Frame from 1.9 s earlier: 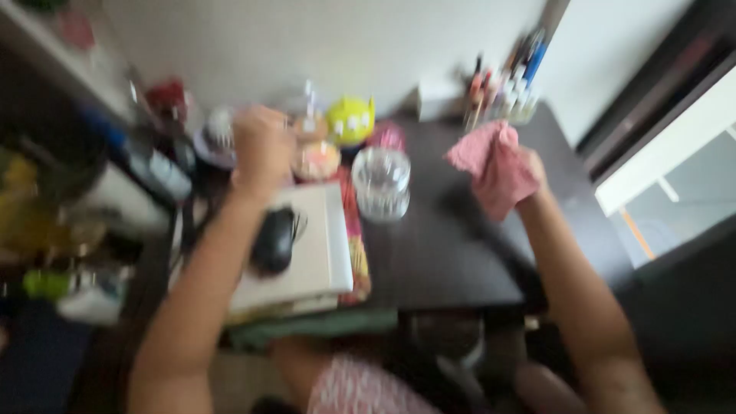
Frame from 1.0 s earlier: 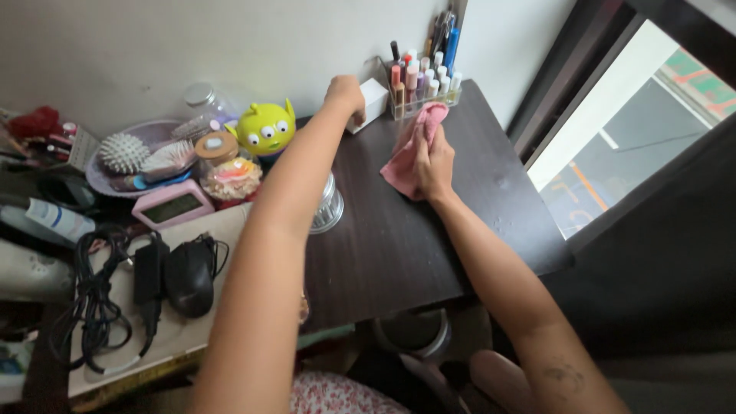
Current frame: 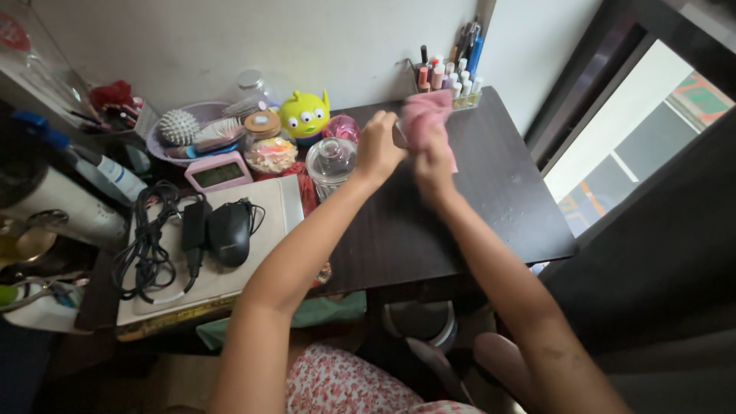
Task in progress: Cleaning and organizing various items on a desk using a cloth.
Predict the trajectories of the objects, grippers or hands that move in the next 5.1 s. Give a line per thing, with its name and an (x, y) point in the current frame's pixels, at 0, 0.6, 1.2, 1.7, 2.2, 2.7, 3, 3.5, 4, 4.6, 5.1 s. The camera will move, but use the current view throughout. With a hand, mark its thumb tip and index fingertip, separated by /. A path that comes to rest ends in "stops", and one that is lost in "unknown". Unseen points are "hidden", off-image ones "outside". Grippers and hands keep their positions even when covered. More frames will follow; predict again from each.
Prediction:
pink cloth: (428, 122) (438, 164) (394, 170) (369, 113) (453, 154) (380, 174) (444, 136) (450, 145) (441, 145) (432, 147) (410, 134)
small white box: (400, 133) (440, 131) (317, 98) (188, 188) (218, 175) (231, 179) (233, 163) stops
clear organizer with cosmetics and pens: (449, 83) (449, 83) (449, 83) (449, 83) (449, 83) (449, 83) (449, 83) (449, 83) (439, 89) (419, 86) (378, 79)
left hand: (407, 150)/(398, 127) (437, 155)/(420, 133) (321, 130)/(283, 85) (193, 202)/(164, 185) (213, 187)/(194, 164) (234, 165)/(218, 126) (395, 78)/(398, 85) (407, 63)/(407, 82) (406, 67)/(408, 80) (383, 70)/(393, 77) (335, 62)/(347, 66)
right hand: (422, 147)/(419, 123) (425, 138)/(415, 130) (396, 179)/(399, 171) (366, 119)/(368, 100) (455, 166)/(458, 143) (384, 193)/(373, 171) (439, 160)/(431, 136) (429, 177)/(412, 151) (417, 176)/(402, 150) (415, 175)/(403, 150) (407, 153)/(397, 132)

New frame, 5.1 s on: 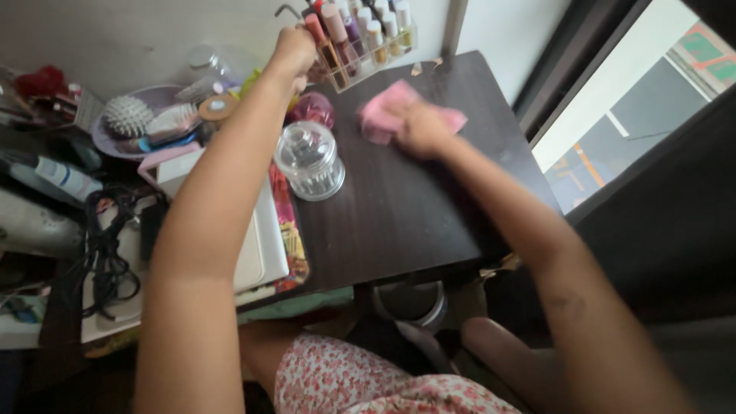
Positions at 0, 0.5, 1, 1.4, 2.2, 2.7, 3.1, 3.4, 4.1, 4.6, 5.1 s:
pink cloth: (400, 113) (400, 86) (441, 86) (415, 121) stops
clear organizer with cosmetics and pens: (362, 43) (364, 43) (362, 44) (376, 55) (386, 75) (390, 79) (382, 64) (379, 68) (382, 79) stops
left hand: (310, 23)/(324, 28) (316, 31)/(330, 39) (312, 32)/(327, 40) (326, 41)/(340, 48) (335, 50)/(348, 68) (341, 62)/(352, 72) (342, 54)/(346, 57) (346, 61)/(347, 64) (347, 56)/(350, 63) (352, 121)/(356, 107) (380, 244)/(376, 220)
right hand: (398, 130)/(386, 105) (372, 96)/(374, 91) (438, 100)/(439, 73) (409, 58)/(398, 61) (431, 32)/(429, 29) (419, 25)/(422, 20) outside (460, 6)/(462, 11) (397, 40)/(402, 37) (464, 112)/(463, 111) (401, 317)/(408, 310)

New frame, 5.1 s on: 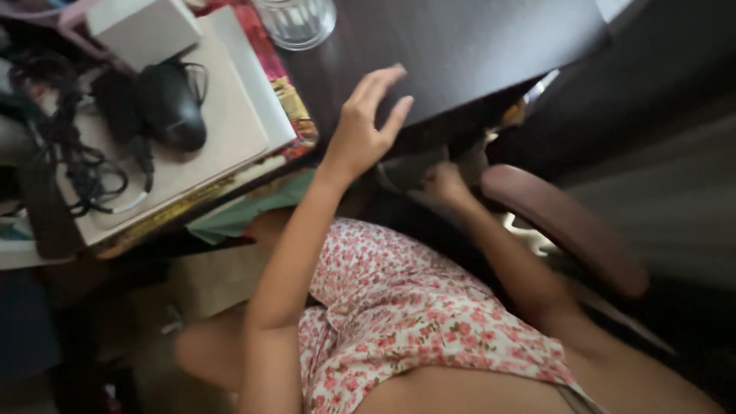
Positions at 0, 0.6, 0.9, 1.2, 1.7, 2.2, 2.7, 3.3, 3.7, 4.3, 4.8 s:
left hand: (407, 106)/(400, 76) (392, 94)/(389, 65) (392, 90)/(391, 65) (390, 92)/(391, 93) outside outside outside outside outside outside outside
right hand: (417, 199)/(423, 192) (422, 182)/(418, 166) (412, 193)/(405, 181) (430, 202)/(419, 198) outside outside outside outside outside outside outside

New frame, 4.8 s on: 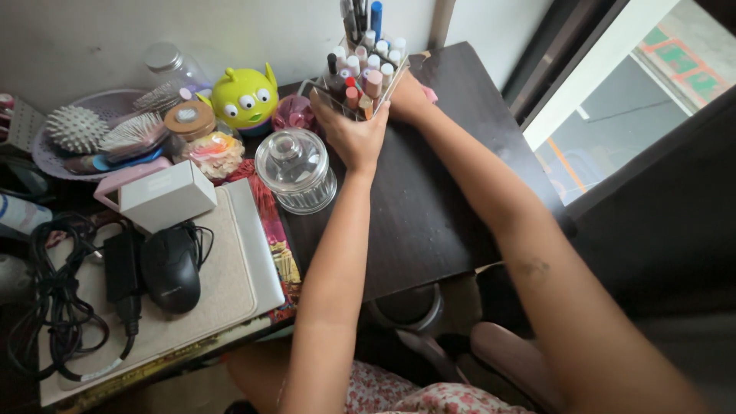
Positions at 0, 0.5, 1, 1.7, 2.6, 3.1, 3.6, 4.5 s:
pink cloth: (427, 94) (444, 67) (493, 102) (518, 159) (342, 278) (563, 228) (444, 201) (444, 201)
clear organizer with cosmetics and pens: (366, 78) (368, 84) (376, 81) (383, 90) (370, 103) (372, 100) (396, 91) (431, 28)
left hand: (383, 100)/(312, 89) (388, 103)/(316, 92) (393, 102)/(322, 90) (396, 108)/(331, 87) (389, 101)/(351, 88) (384, 109)/(326, 81) (398, 117)/(341, 77) (427, 57)/(380, 9)
right hand: (360, 95)/(358, 74) (452, 81)/(451, 75) (486, 121)/(492, 98) (511, 181)/(512, 151) (364, 275)/(344, 286) (570, 236)/(538, 222) (465, 168)/(459, 143) (452, 55)/(452, 36)

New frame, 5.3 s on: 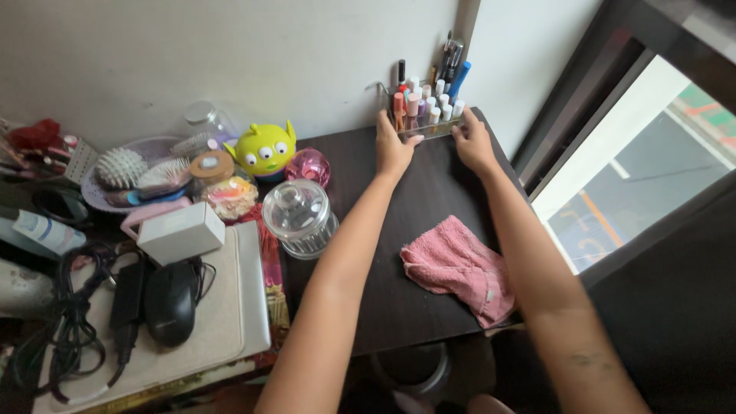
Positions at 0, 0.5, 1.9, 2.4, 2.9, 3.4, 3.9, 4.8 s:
small white box: (181, 233) (181, 233) (181, 233) (181, 233) (194, 200) (341, 109) (349, 125) (365, 136)
clear organizer with cosmetics and pens: (424, 110) (425, 118) (420, 125) stops
pink digital clock: (149, 216) (149, 216) (149, 216) (149, 216) (149, 216) (149, 216) (154, 224) (162, 227)
translucent pink piggy bank: (308, 168) (308, 168) (340, 164) (313, 166) (313, 169) stops
left hand: (420, 136)/(387, 109) (439, 211)/(389, 160) (294, 298)/(247, 257) (158, 259)/(131, 211) (177, 238)/(161, 190) (147, 226)/(92, 194) (157, 236)/(112, 212) (153, 244)/(136, 218)
right hand: (452, 130)/(457, 104) (452, 143)/(468, 119) (327, 175)/(337, 144) (308, 179)/(312, 149) (202, 238)/(157, 180) (348, 122)/(343, 87) (364, 129)/(354, 113) (436, 141)/(430, 114)

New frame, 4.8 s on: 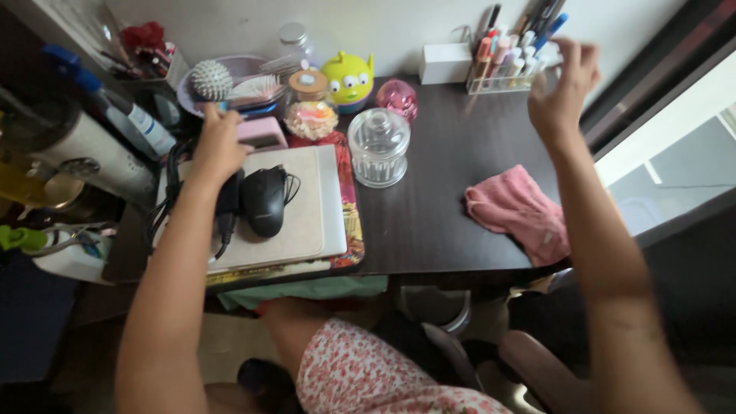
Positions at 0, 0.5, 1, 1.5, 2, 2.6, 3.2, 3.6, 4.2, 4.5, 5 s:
pink digital clock: (258, 133) (438, 24) (471, 37) stops
translucent pink piggy bank: (396, 99) (396, 99) (396, 99) (396, 99) (416, 100) (421, 76) (424, 69) (424, 69) (408, 65) (427, 87) (480, 78)
cork-lidded jar with colorful contents: (309, 108) (309, 108) (309, 108) (309, 108) (309, 108) (309, 108) (309, 108) (309, 108) (320, 101) (319, 102) (396, 24)
left hand: (252, 147)/(242, 119) (415, 41)/(408, 11) (454, 41)/(457, 19) (448, 52)/(425, 37) (408, 117)/(415, 77) (419, 89)/(415, 52) (399, 45)/(389, 28) (334, 95)/(321, 82) (344, 105)/(313, 72) (332, 94)/(297, 66) (413, 14)/outside
right hand: (543, 79)/(549, 46) (575, 113)/(587, 83) (582, 114)/(591, 82) (572, 114)/(580, 83) (567, 113)/(574, 83) (567, 116)/(571, 88) (562, 119)/(565, 91) (555, 114)/(557, 90) (388, 86)/(404, 45) (418, 112)/(427, 62) (455, 109)/(480, 58)

